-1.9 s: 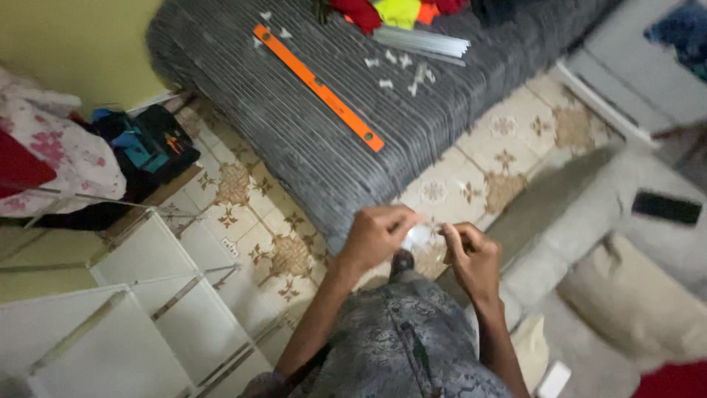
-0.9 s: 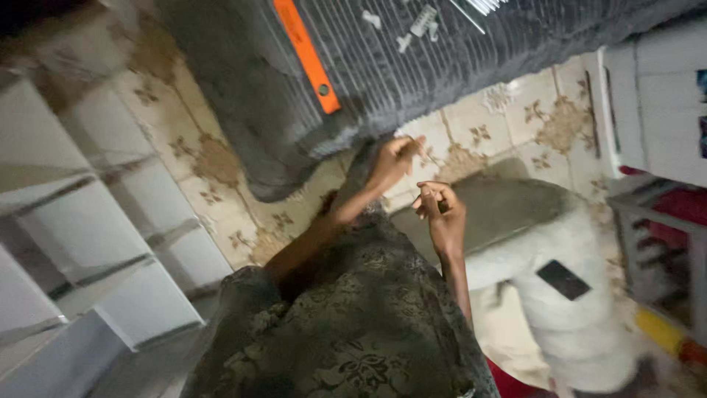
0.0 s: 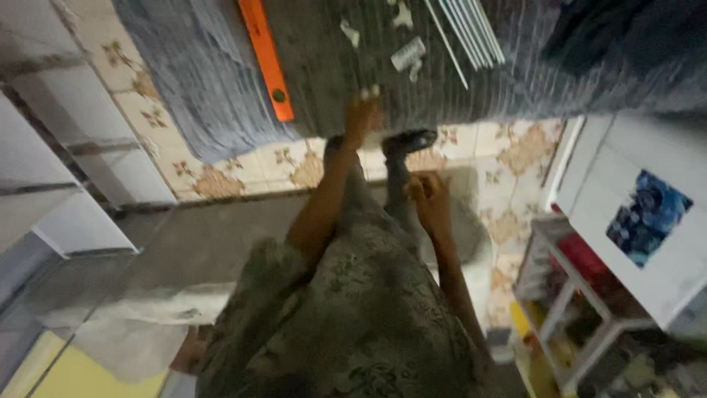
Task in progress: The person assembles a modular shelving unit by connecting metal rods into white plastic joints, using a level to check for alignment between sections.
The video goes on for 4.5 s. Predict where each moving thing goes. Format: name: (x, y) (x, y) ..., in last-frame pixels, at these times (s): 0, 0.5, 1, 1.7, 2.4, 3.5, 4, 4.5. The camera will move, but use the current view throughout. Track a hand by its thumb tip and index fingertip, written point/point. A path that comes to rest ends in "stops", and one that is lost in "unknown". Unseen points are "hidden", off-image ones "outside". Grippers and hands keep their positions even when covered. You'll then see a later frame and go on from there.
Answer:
silver metal rod: (445, 42) (445, 42) (462, 69) (555, 175) (439, 335) (402, 365) (455, 383) (481, 350)
white plastic joint: (370, 93) (418, 149) (434, 212) (412, 230) (375, 321) (365, 351) (373, 358) (386, 345)
left hand: (373, 99)/(372, 98) (422, 153)/(419, 161) (440, 212)/(435, 225) (406, 232)/(412, 218) (362, 329)/(367, 300) (365, 350)/(379, 339) (377, 356)/(387, 346) (391, 335)/(399, 338)
right hand: (415, 179)/(412, 177) (444, 139)/(439, 142) (472, 79)/(457, 85) (479, 224)/(474, 218) (397, 326)/(396, 314) (374, 349)/(375, 335) (387, 354)/(393, 342) (454, 347)/(442, 330)

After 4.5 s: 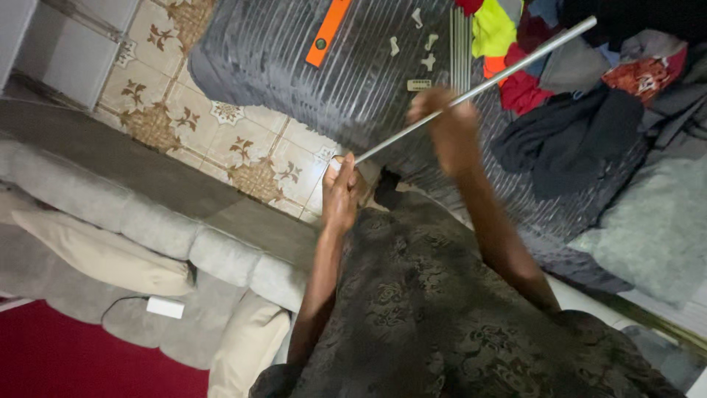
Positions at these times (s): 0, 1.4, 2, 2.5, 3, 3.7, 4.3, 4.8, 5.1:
silver metal rod: (475, 91) (386, 153) (331, 168) (317, 174) (366, 195) (388, 155) (389, 168) (383, 190) (382, 229)
white plastic joint: (337, 165) (279, 142) (237, 122) (237, 106) (288, 192) (307, 157) (339, 215) (332, 251) (299, 250)
white plastic joint: (429, 61) (429, 61) (429, 61) (429, 61) (429, 61) (429, 61) (429, 61) (419, 55) (397, 165)
left hand: (348, 156)/(347, 176) (254, 128)/(291, 142) (196, 113)/(247, 90) (203, 92)/(261, 98) (298, 183)/(297, 185) (376, 148)/(380, 149) (393, 152)/(399, 155) (382, 175)/(395, 175) (372, 224)/(394, 217)
right hand: (444, 104)/(429, 109) (481, 156)/(489, 169) (408, 207)/(412, 201) (388, 230)/(386, 241) (424, 188)/(424, 181) (451, 128)/(447, 128) (430, 74)/(430, 73) (416, 62)/(417, 58) (409, 165)/(404, 162)

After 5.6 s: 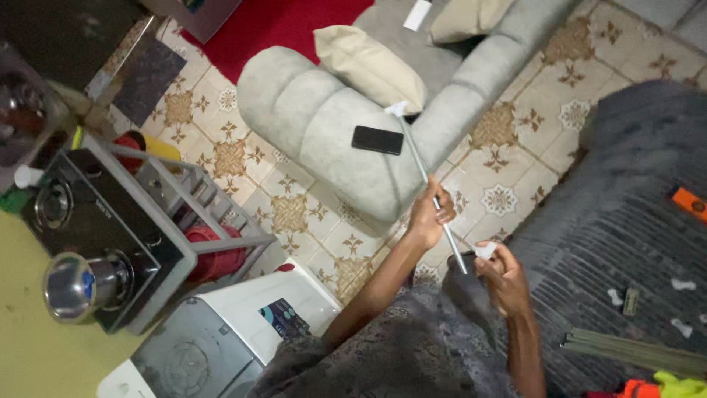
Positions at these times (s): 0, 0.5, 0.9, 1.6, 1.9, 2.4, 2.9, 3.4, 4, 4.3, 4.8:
silver metal rod: (433, 193) (345, 177) (369, 171) (380, 188) (378, 186) (326, 171) (273, 177) (299, 163) (446, 139) (526, 142) (532, 206)
white plastic joint: (398, 109) (258, 111) (264, 109) (267, 139) (279, 136) (233, 137) (154, 170) (169, 141) (322, 100) (390, 84) (395, 163)
white plastic joint: (485, 251) (430, 231) (465, 231) (497, 241) (487, 252) (433, 210) (426, 180) (459, 185) (587, 185) (700, 221) (682, 260)
left hand: (429, 177)/(440, 198) (329, 156)/(343, 180) (347, 147)/(363, 174) (359, 168)/(379, 190) (357, 162)/(375, 185) (306, 153)/(325, 171) (264, 166)/(294, 180) (297, 152)/(327, 170) (424, 128)/(448, 140) (352, 142)/(376, 118) (398, 125)/(420, 148)
right hand: (478, 261)/(479, 245) (422, 232)/(424, 225) (451, 233)/(453, 231) (475, 239)/(480, 236) (464, 241)/(474, 239) (412, 205)/(424, 202) (411, 174)/(415, 179) (443, 171)/(447, 179) (621, 159)/(587, 170) outside/(704, 202) outside/(675, 248)

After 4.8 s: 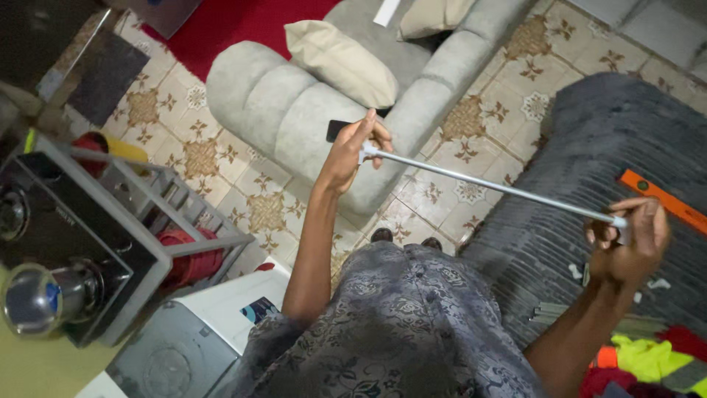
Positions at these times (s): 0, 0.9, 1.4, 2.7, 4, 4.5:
silver metal rod: (494, 186) (462, 200) (368, 208) (490, 211) (664, 63) outside
white plastic joint: (367, 151) (315, 173) (294, 182) (395, 154) (528, 30) outside
white plastic joint: (621, 227) (572, 194) (471, 236) (608, 274) outside outside
left hand: (368, 113)/(390, 137) (364, 180)/(363, 189) (295, 155)/(298, 179) (403, 118)/(398, 145) (547, 19)/(538, 36) outside
right hand: (651, 207)/(616, 216) (541, 179)/(531, 200) (461, 210)/(454, 217) (618, 241)/(593, 233) outside outside

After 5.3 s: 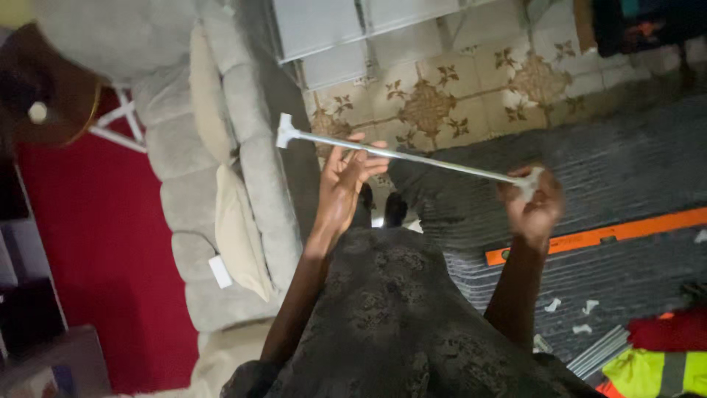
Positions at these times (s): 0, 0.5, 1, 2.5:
silver metal rod: (407, 157) (426, 47) outside hidden
white plastic joint: (286, 130) outside outside hidden
white plastic joint: (529, 182) (539, 122) (495, 63) outside
left hand: (359, 156)/(363, 137) (428, 33)/(441, 38) outside outside
right hand: (551, 178)/(524, 174) (565, 118)/(553, 113) (548, 25)/(510, 22) outside

